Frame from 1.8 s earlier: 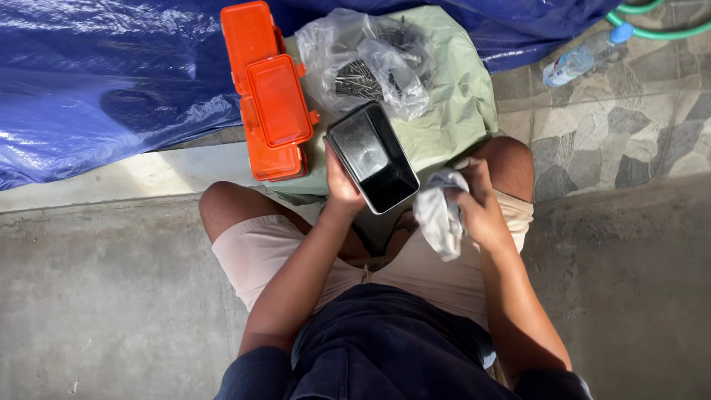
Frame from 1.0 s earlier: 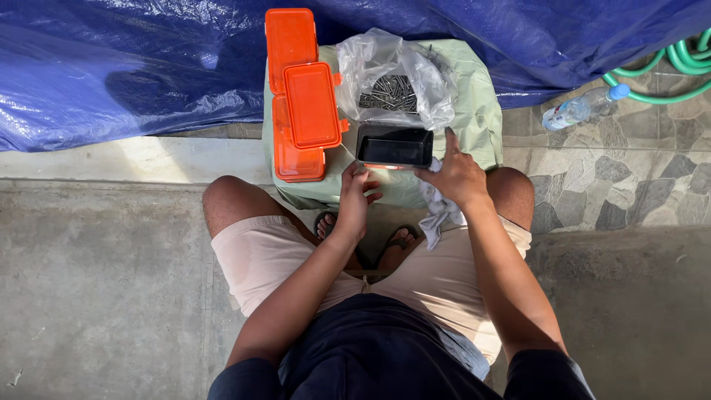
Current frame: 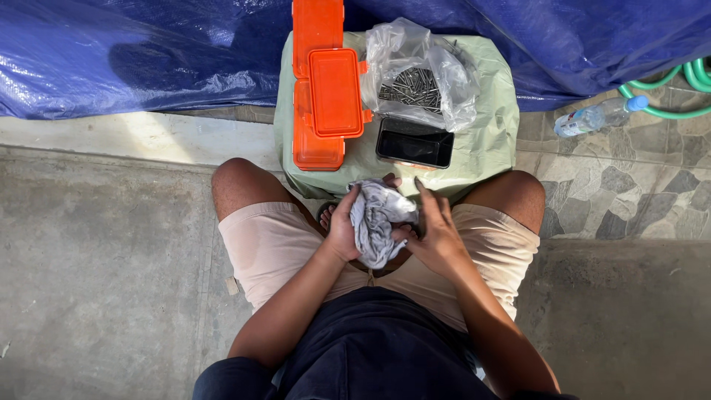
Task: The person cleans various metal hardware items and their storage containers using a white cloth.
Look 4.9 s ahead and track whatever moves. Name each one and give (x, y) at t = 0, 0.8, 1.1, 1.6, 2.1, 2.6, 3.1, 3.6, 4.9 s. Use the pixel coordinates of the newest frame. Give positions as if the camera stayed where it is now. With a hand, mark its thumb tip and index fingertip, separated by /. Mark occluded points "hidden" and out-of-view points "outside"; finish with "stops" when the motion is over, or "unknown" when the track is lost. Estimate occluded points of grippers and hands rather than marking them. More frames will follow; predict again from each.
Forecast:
white cloth: (380, 221) (401, 228) (407, 195) (418, 137) (420, 149) (412, 134) (414, 142) (433, 134) (451, 136)
left hand: (362, 181)/(396, 188) (391, 201)/(413, 212) (394, 167)/(402, 171) (418, 141)/(404, 117) (407, 151)/(410, 132) (395, 152)/(408, 133) (412, 155)/(414, 125) (407, 152)/(403, 134) (410, 161)/(411, 143)
right hand: (392, 236)/(414, 193) (408, 234)/(420, 248) (414, 192)/(421, 169) (426, 155)/(423, 131) (461, 141)/(445, 96) (436, 166)/(439, 129) (453, 145)/(451, 138) (491, 134)/(491, 124) (522, 109)/(525, 88)

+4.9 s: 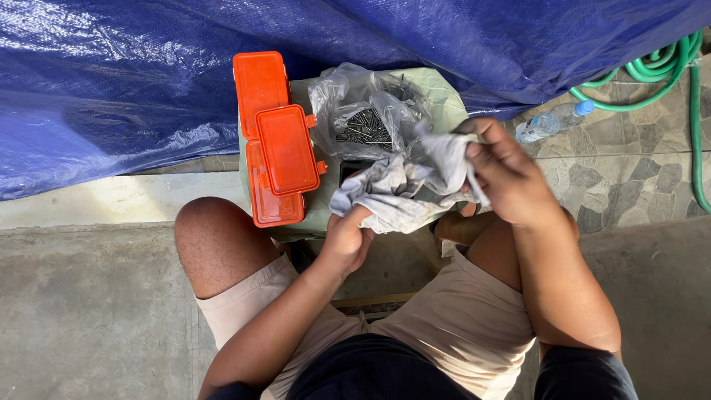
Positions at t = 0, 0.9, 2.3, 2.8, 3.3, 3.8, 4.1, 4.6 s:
white cloth: (404, 184) (393, 215) (390, 185) (391, 164) (375, 185) (383, 211) (409, 223) (385, 207)
clear plastic bag of nails: (369, 113) (369, 113) (369, 113) (369, 113) (369, 113) (369, 113) (366, 114) (373, 98)
left hand: (372, 207)/(371, 188) (369, 216)/(371, 198) (360, 165)/(380, 163) (354, 173)/(337, 152) (358, 162)/(362, 155) (395, 198)/(391, 195) (425, 212)/(417, 202) (395, 183)/(395, 184)
right hand: (461, 161)/(462, 139) (428, 182)/(418, 189) (411, 183)/(398, 162) (423, 161)/(413, 147) (385, 184)/(395, 141) (398, 168)/(382, 158) (362, 126)/(358, 105) (385, 119)/(385, 112)

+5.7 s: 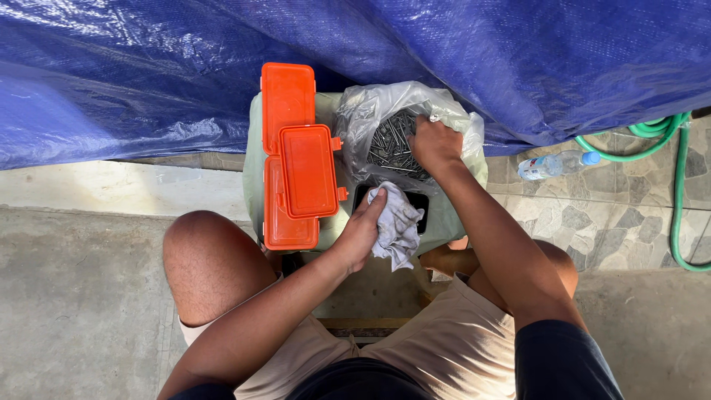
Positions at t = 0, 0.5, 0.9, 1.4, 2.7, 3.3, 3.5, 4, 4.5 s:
white cloth: (396, 226) (393, 233) (390, 233) (392, 218) (393, 234) (390, 235) (391, 252) (409, 279) (408, 268)
metal nail: hidden hidden hidden (405, 165) (431, 166) (409, 221) (429, 200) (383, 201) (383, 201)
left hand: (384, 196)/(394, 198) (390, 204)/(395, 203) (386, 206)/(386, 202) (380, 214)/(381, 194) (386, 223)/(391, 207) (390, 219)/(389, 217) (391, 240)/(390, 233) (419, 262)/(421, 256) (411, 255)/(414, 246)
right hand: (412, 142)/(423, 137) (417, 137)/(426, 135) (408, 143)/(418, 140) (420, 182)/(425, 181) (443, 186)/(443, 183) (416, 231)/(410, 224) (447, 219)/(444, 217) (417, 192)/(417, 183) (419, 156)/(428, 151)

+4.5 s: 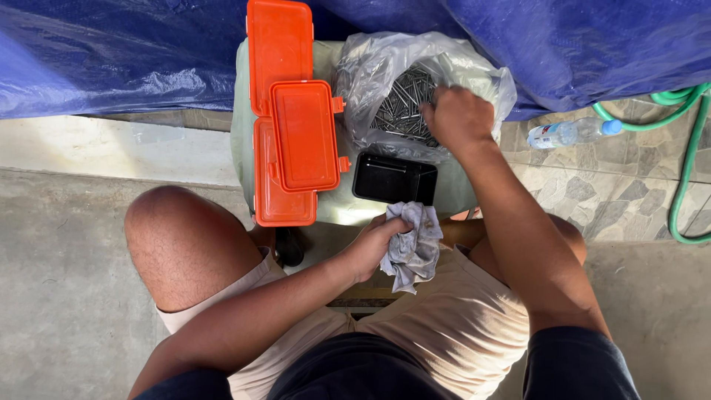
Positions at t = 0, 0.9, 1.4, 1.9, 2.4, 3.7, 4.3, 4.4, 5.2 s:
white cloth: (412, 244) (397, 192) (402, 186) (396, 187) (400, 197) (410, 247) (415, 253) (415, 252) (407, 233)
metal nail: hidden hidden (447, 178) (414, 191) (386, 166) (430, 169) (387, 167) stops
left hand: (416, 232)/(419, 220) (398, 188)/(396, 176) (392, 171)/(392, 166) (392, 167)/(393, 166) (404, 176)/(406, 175) (422, 235)/(422, 224) (421, 242)/(426, 229) (420, 241)/(426, 230) (411, 221)/(414, 212)
right hand: (429, 119)/(438, 113) (411, 195)/(413, 186) (458, 194)/(463, 189) (418, 202)/(424, 196) (415, 206)/(418, 199) (446, 181)/(442, 182) (421, 146)/(420, 140) (432, 121)/(432, 116) (446, 106)/(446, 107)

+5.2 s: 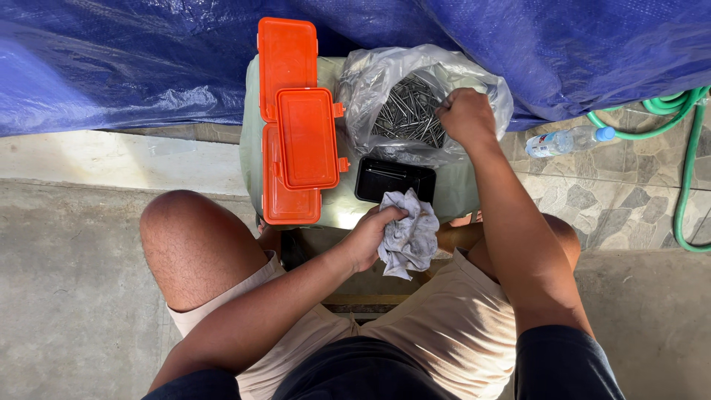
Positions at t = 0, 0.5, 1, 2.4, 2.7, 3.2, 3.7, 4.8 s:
white cloth: (408, 232) (394, 192) (396, 199) (397, 204) (399, 188) (397, 188) (400, 214) (400, 221)
metal nail: hidden hidden (386, 169) hidden (433, 158) (433, 171) (400, 182) (413, 163)
left hand: (411, 221)/(414, 213) (391, 177)/(389, 171) (402, 188)/(401, 189) (405, 187)/(404, 182) (402, 180)/(402, 172) (397, 179)/(398, 173) (408, 206)/(408, 193) (401, 211)/(401, 201)
right hand: (443, 115)/(443, 117) (419, 183)/(418, 179) (417, 184)/(417, 181) (422, 199)/(422, 196) (443, 178)/(441, 173) (435, 197)/(430, 169) (403, 189)/(411, 183) (432, 162)/(434, 155)

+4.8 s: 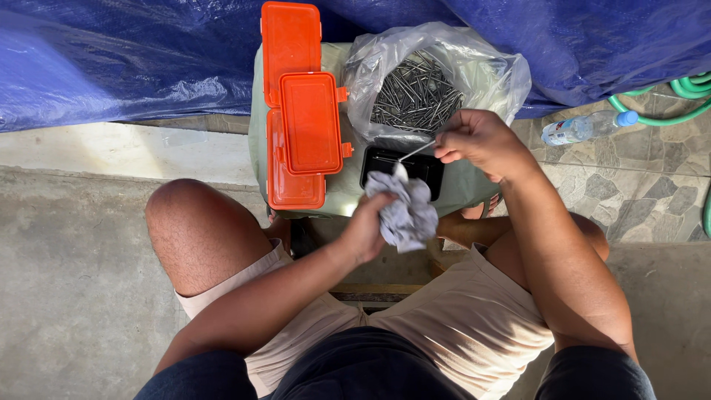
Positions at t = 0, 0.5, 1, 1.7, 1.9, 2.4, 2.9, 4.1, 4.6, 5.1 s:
white cloth: (404, 209) (419, 245) (418, 237) (403, 207) (400, 197) (405, 192) (401, 190) (403, 186) (428, 241) (432, 246)
metal nail: (418, 150) (395, 161) stops
metal nail: hidden hidden hidden hidden hidden (393, 155) (397, 155) (438, 165) (431, 157) (385, 179)
left hand: (404, 199)/(406, 189) (434, 236)/(431, 220) (418, 227)/(423, 222) (396, 199)/(401, 193) (393, 184)/(393, 169) (415, 175)/(412, 168) (415, 179)/(411, 178) (412, 184)/(408, 171) (441, 237)/(437, 218) (431, 244)/(438, 233)
right hand: (436, 148)/(439, 141) (415, 177)/(419, 168) (429, 101)/(433, 96) (449, 100)/(451, 99) (451, 133)/(454, 134) (421, 184)/(423, 183) (420, 173)/(421, 172) (456, 176)/(450, 170) (442, 160)/(438, 150) (432, 120)/(435, 116)

